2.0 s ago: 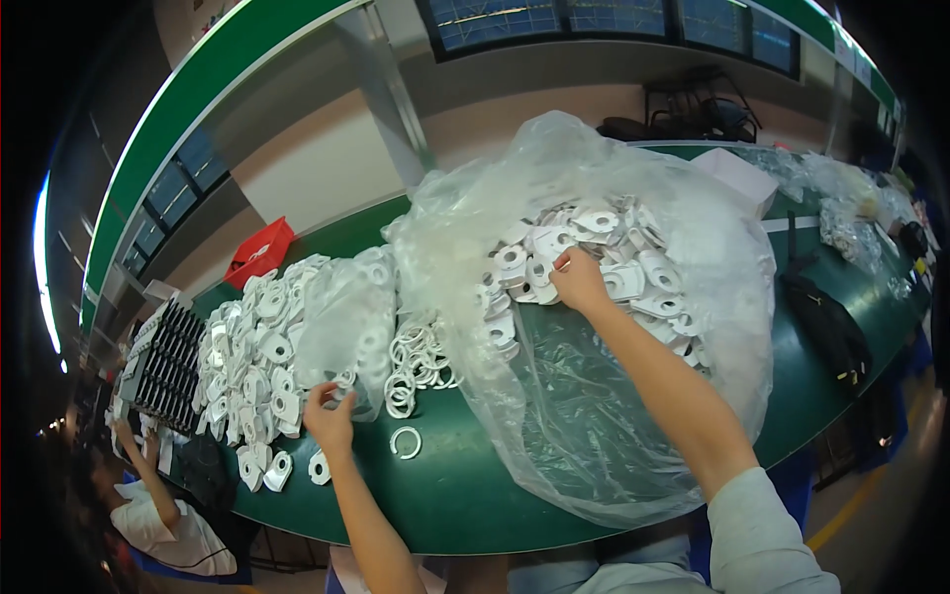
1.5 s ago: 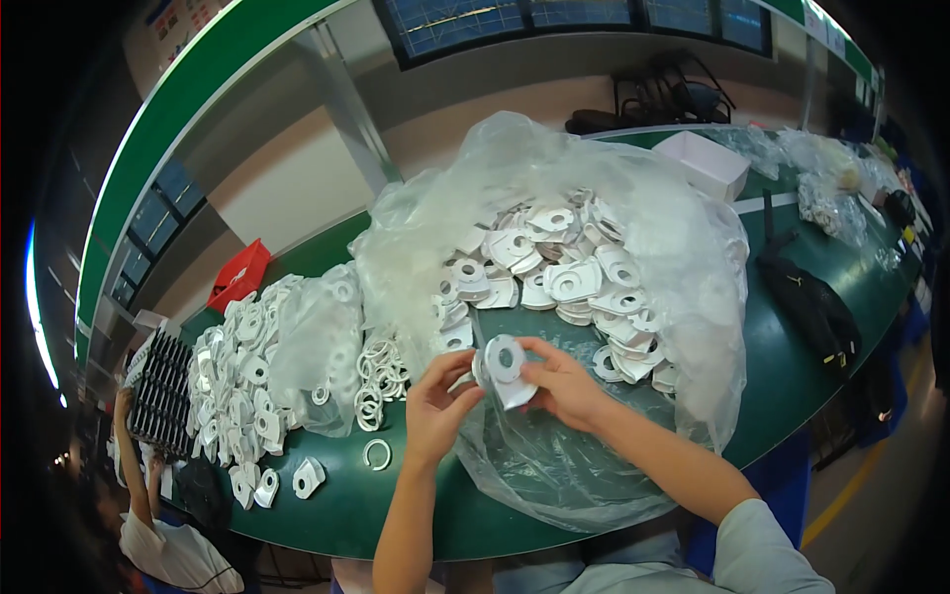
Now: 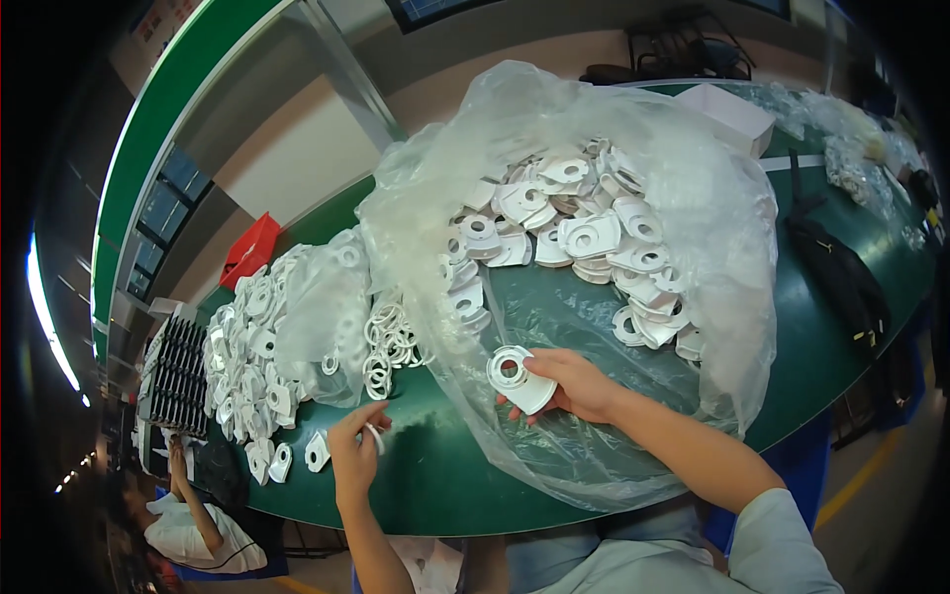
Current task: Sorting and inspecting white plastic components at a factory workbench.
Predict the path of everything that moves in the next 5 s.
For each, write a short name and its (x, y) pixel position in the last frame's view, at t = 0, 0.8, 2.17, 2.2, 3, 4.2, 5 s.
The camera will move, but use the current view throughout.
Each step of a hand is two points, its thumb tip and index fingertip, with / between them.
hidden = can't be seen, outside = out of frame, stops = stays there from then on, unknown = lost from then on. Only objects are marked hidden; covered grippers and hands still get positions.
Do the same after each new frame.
white C-shaped ring: (374, 438) (507, 366) (518, 356) (518, 356) (522, 355) (524, 371) (521, 356)
left hand: (376, 422)/(385, 405) (484, 351)/(489, 341) (498, 363)/(501, 351) (498, 362)/(501, 350) (505, 365)/(507, 344) (510, 381)/(511, 366) (519, 371)/(515, 341)
right hand: (528, 360)/(504, 369) (529, 355)/(506, 368) (524, 376)/(514, 359) (523, 377)/(514, 361) (530, 357)/(522, 365) (537, 383)/(532, 362) (536, 362)/(522, 358)

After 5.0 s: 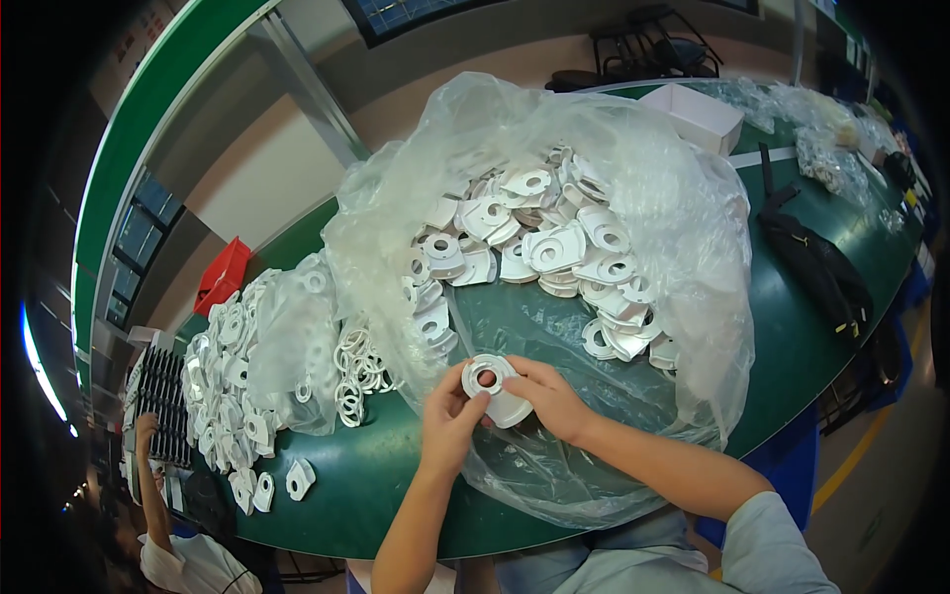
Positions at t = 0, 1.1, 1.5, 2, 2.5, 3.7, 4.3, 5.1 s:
white plastic plate with hole: (497, 391) (197, 427) hidden hidden hidden hidden hidden hidden
white plastic plate with hole: hidden hidden hidden (446, 255) (475, 351) (492, 394) (484, 392) (483, 397)
white C-shaped ring: hidden hidden hidden hidden (337, 413) (344, 412) (443, 372) (467, 385)
small translucent washer: (303, 392) (303, 392) (301, 395) (309, 396) (447, 356) (480, 384) (471, 381) (470, 386)
left hand: (485, 392)/(479, 362) (208, 430)/(203, 432) (307, 398)/(304, 396) (312, 398)/(305, 392) (441, 387)/(447, 369) (349, 407)/(332, 395) (426, 388)/(424, 358) (455, 404)/(448, 375)
right hand: (501, 383)/(487, 379) (503, 380)/(482, 399) (482, 417)/(475, 418) (455, 271)/(458, 257) (502, 342)/(490, 344) (486, 384)/(480, 382) (494, 365)/(476, 377) (481, 394)/(473, 384)

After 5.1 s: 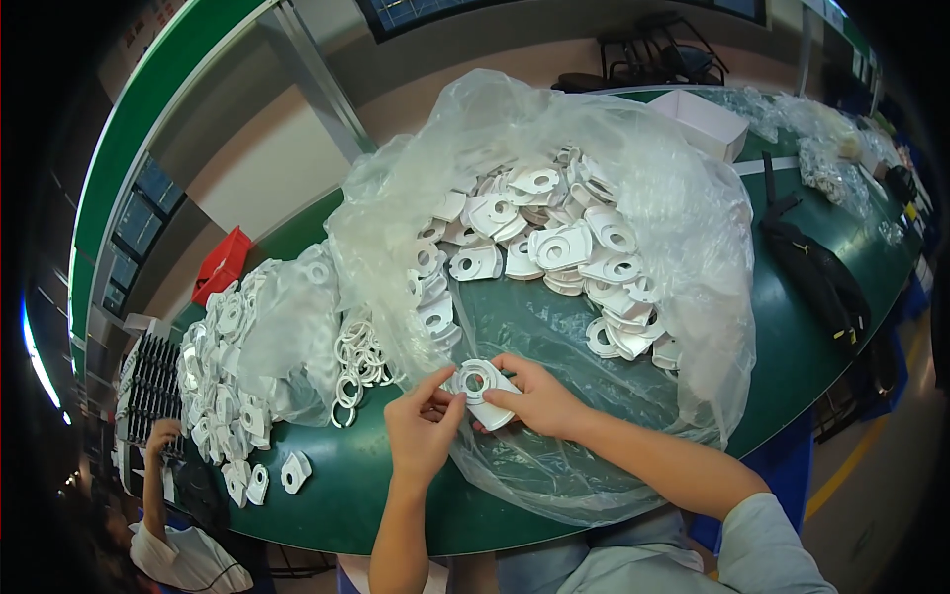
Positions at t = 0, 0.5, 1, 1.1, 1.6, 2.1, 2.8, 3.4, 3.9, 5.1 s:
white plastic plate with hole: (487, 394) (485, 396) (486, 396) (486, 395) (483, 403) (488, 409) (486, 405) (350, 431) hidden hidden
left hand: (459, 399)/(453, 370) (452, 395)/(451, 377) (453, 394)/(454, 379) (453, 394)/(453, 380) (463, 399)/(462, 380) (465, 403)/(463, 388) (473, 404)/(462, 372) (320, 433)/(317, 418) (253, 517)/(252, 498) (507, 570)/(505, 553)
right hand: (486, 390)/(477, 380) (484, 403)/(475, 382) (479, 407)/(474, 390) (480, 404)/(473, 387) (485, 396)/(476, 386) (485, 400)/(482, 396) (482, 399)/(476, 395) (497, 401)/(483, 388) (489, 405)/(482, 403) (546, 260)/(543, 248)

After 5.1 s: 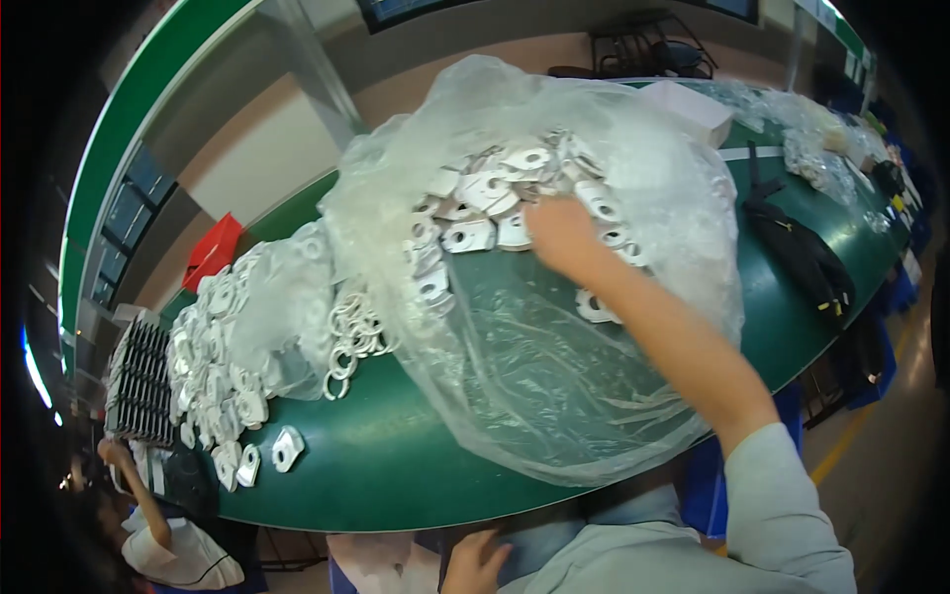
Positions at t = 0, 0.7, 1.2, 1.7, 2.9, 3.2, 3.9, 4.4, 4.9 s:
white plastic plate with hole: hidden (484, 355) (494, 336) (483, 345) (475, 355) (476, 363) (475, 376) (478, 365) (477, 364)
white C-shaped ring: hidden (336, 386) (336, 386) (336, 386) (336, 386) (336, 386) (336, 386) (347, 388) (381, 370)
small translucent washer: hidden hidden (298, 352) (304, 367) (471, 404) (457, 353) (461, 363) (465, 355) (460, 355)
left hand: (503, 549)/(501, 531) (306, 385)/(304, 379) (306, 362)/(302, 348) (323, 371)/(304, 357) (454, 386)/(449, 375) (452, 369)/(441, 348) (461, 370)/(449, 358) (342, 406)/(337, 402) (364, 364)/(363, 352)
right hand: (537, 235)/(534, 224) (477, 371)/(480, 336) (493, 327)/(491, 315) (487, 340)/(473, 321) (483, 364)/(461, 338) (483, 366)/(458, 340) (475, 360)/(464, 357) (474, 356)/(462, 349) (474, 342)/(461, 343)

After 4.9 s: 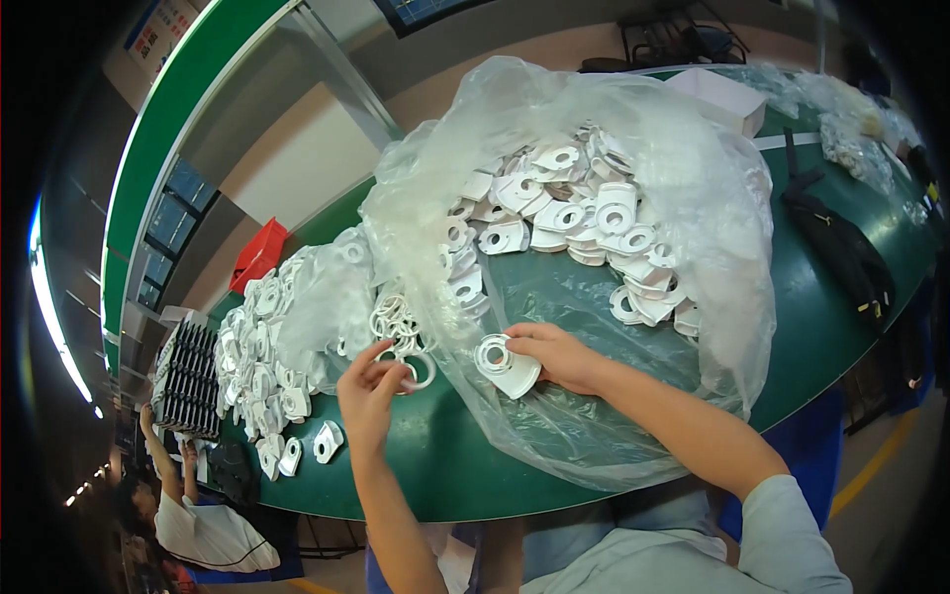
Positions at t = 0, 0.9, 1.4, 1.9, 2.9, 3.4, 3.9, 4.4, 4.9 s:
white plastic plate with hole: (506, 365) (506, 368) (509, 361) (508, 361) (510, 354) (508, 365) (512, 368) (521, 374) (246, 384)
white C-shaped ring: (416, 370) (494, 357) (496, 350) (496, 350) (498, 343) (499, 348) (503, 359) (504, 371) hidden
left hand: (400, 364)/(401, 352) (481, 346)/(480, 340) (472, 347)/(472, 338) (476, 354)/(474, 341) (479, 351)/(483, 343) (484, 357)/(484, 339) (504, 361)/(497, 338) (497, 389)/(488, 360) (234, 392)/(229, 387)
right hand: (507, 343)/(496, 343) (505, 371)/(492, 350) (505, 366)/(493, 341) (508, 367)/(497, 344) (503, 350)/(493, 344) (500, 350)/(499, 360) (512, 330)/(508, 354) (521, 332)/(507, 351) (519, 341)/(511, 369)

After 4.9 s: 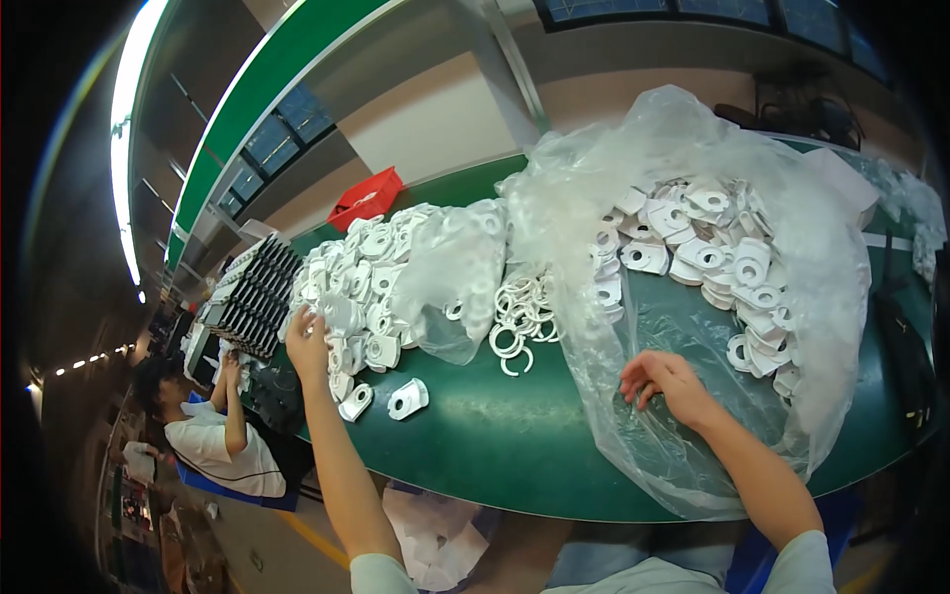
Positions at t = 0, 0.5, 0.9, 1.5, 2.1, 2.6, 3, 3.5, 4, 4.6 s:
white plastic plate with hole: (644, 257) (644, 257) (652, 265) (662, 276) (559, 317) (558, 337) (562, 335) (559, 339) stops
white C-shaped ring: hidden hidden hidden (517, 355) (517, 355) (517, 355) (517, 355) (512, 350) (552, 326) (553, 327)
small translucent washer: hidden hidden (463, 305) (460, 307) (454, 304) (551, 323) stops
left hand: (321, 318)/(316, 311) (518, 348)/(511, 322) (526, 330)/(511, 307) (457, 324)/(455, 310) (460, 309)/(456, 303) (539, 319)/(535, 308) (511, 337)/(509, 326) (500, 338)/(497, 330) (534, 329)/(532, 321) (535, 331)/(529, 325)
right hand: (646, 354)/(627, 378) (638, 345)/(635, 344) (663, 269)/(659, 259) (653, 294)/(656, 275) (579, 307)/(576, 309) (560, 331)/(556, 322) (565, 321)/(562, 317) (563, 324)/(559, 326) (570, 318)/(557, 324) (559, 335)/(555, 326)

